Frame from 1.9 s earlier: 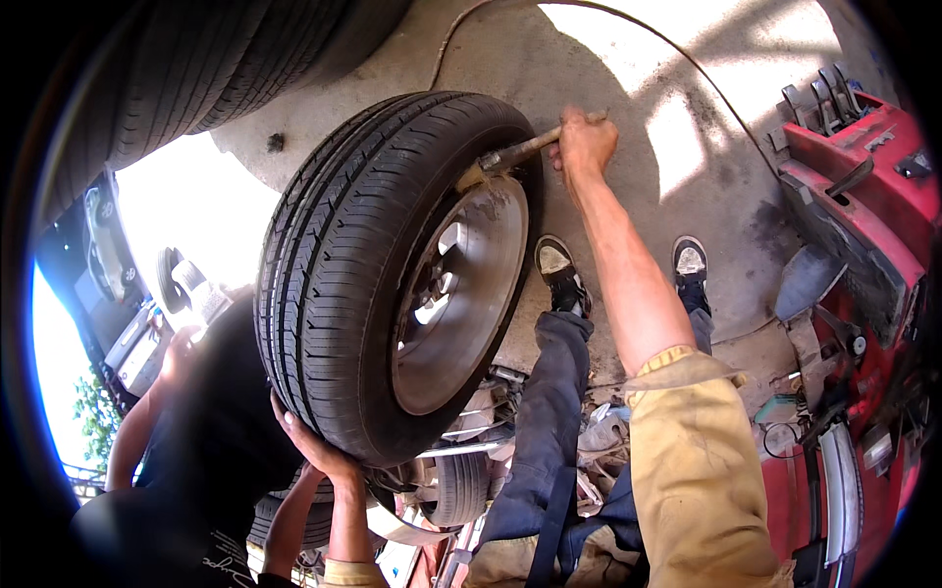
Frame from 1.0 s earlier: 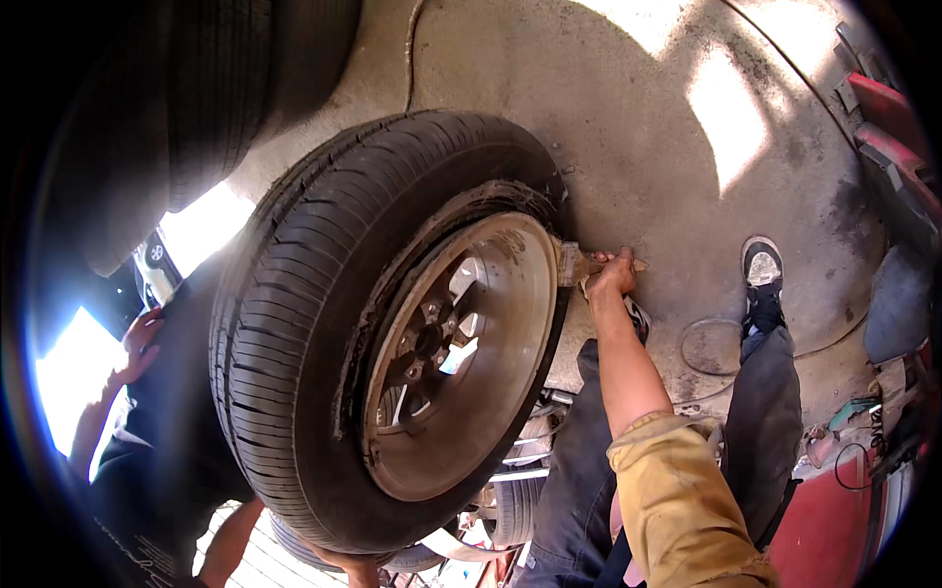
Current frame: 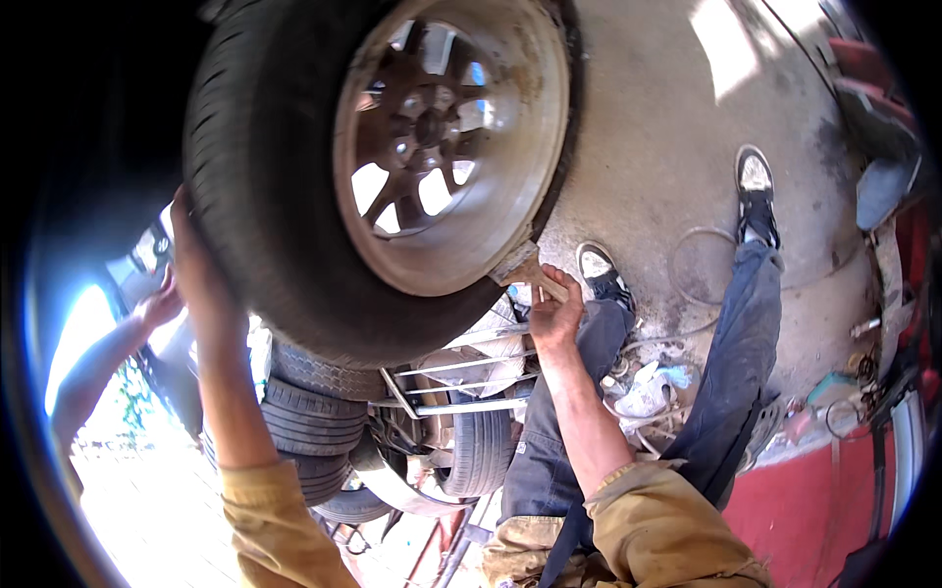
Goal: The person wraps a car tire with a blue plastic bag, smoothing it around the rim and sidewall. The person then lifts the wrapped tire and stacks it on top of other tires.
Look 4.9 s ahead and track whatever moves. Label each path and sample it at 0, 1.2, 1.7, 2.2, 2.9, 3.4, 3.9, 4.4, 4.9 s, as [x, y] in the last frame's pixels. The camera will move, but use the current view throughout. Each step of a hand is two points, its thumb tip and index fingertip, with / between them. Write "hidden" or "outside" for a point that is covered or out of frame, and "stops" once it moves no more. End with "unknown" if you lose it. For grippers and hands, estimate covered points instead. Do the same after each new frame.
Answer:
black car tire on a silver alloy rim: [386, 154] [378, 157] [382, 162] [383, 167] [376, 142] [389, 120] [402, 112] [468, 110] [420, 116]
wooden-handled brush: [533, 273] [424, 353] [495, 297] [484, 305] [594, 74] [571, 1] [644, 235] hidden hidden
left hand: [192, 220]/[179, 184] [180, 153]/[187, 149] [173, 143]/[193, 141] [178, 159]/[185, 134] [174, 260]/[173, 238] [200, 259]/[182, 229] [212, 269]/[196, 245] [207, 203]/[206, 193] [234, 212]/[225, 203]
right hand: [563, 277]/[555, 274] [417, 340]/[407, 320] [483, 301]/[479, 291] [483, 326]/[473, 321] [604, 87]/[594, 81] outside [652, 210]/[650, 216] unknown

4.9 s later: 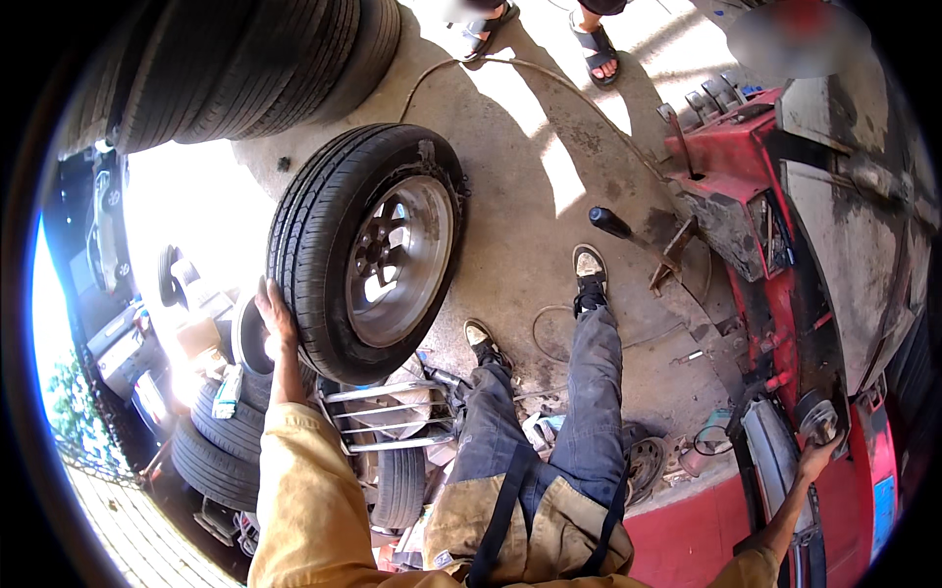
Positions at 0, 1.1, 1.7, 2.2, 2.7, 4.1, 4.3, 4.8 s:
black car tire on a silver alloy rim: [368, 253] [318, 282] [317, 288] [346, 304] [349, 295] [331, 269] [333, 280] [350, 285]
left hand: [275, 286]/[264, 278] [251, 252]/[271, 255] [260, 288]/[275, 290] [294, 271]/[312, 285] [287, 270]/[308, 281] [266, 270]/[287, 268] [268, 284]/[283, 286] [260, 276]/[279, 279]
right hand: [822, 433]/[845, 431] [252, 244]/[265, 230] [261, 268]/[270, 259] [431, 270]/[422, 286] [382, 268]/[376, 276] [258, 247]/[270, 238] [255, 262]/[265, 250] [422, 268]/[420, 279]

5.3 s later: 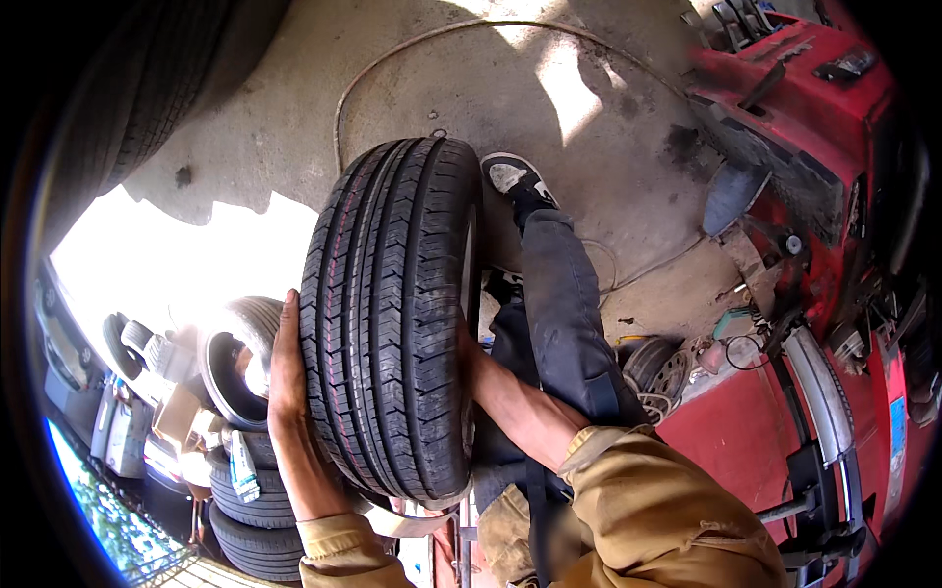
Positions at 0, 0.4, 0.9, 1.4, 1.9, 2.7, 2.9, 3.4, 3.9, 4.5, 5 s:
black car tire on a silver alloy rim: [395, 316] [337, 231] [313, 257] [284, 237] [332, 248] [273, 220] [285, 243] [292, 257] [287, 258] [383, 405] [402, 418]
left hand: [282, 302]/[301, 299] [205, 344]/[229, 318] [181, 271]/[203, 254] [165, 261]/[181, 246] [205, 276]/[225, 257] [170, 238]/[191, 225] [182, 267]/[202, 255] [191, 274]/[204, 262] [183, 282]/[194, 269] [335, 411]/[343, 393] [425, 443]/[414, 431]
right hand: [421, 282]/[392, 291] [379, 335]/[378, 330] [170, 257]/[183, 221] [150, 233]/[156, 206] [190, 276]/[194, 245] [163, 193]/[177, 170] [171, 216]/[179, 188] [166, 224]/[178, 194] [160, 222]/[169, 185] [301, 392]/[319, 366] [425, 446]/[420, 428]

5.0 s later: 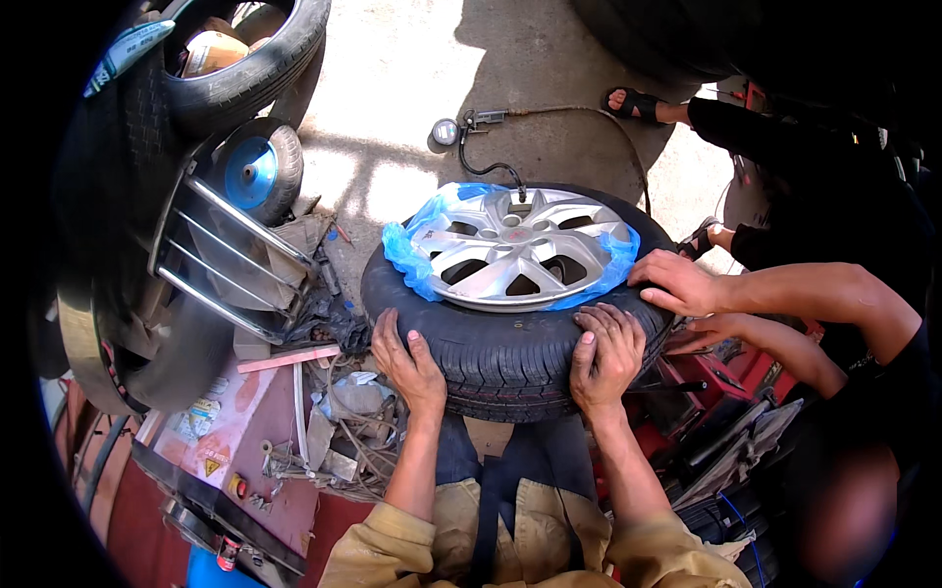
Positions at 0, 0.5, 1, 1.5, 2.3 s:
black car tire on a silver alloy rim: [518, 294] [536, 301] [530, 304] [527, 315] [521, 317]
left hand: [416, 331]/[398, 309] [454, 352]/[415, 329] [453, 337]/[436, 321] [457, 352]/[438, 334] [461, 362]/[438, 345]
right hand: [588, 333]/[585, 318] [605, 384]/[600, 368] [592, 392]/[591, 374] [587, 406]/[589, 385] [582, 411]/[586, 390]

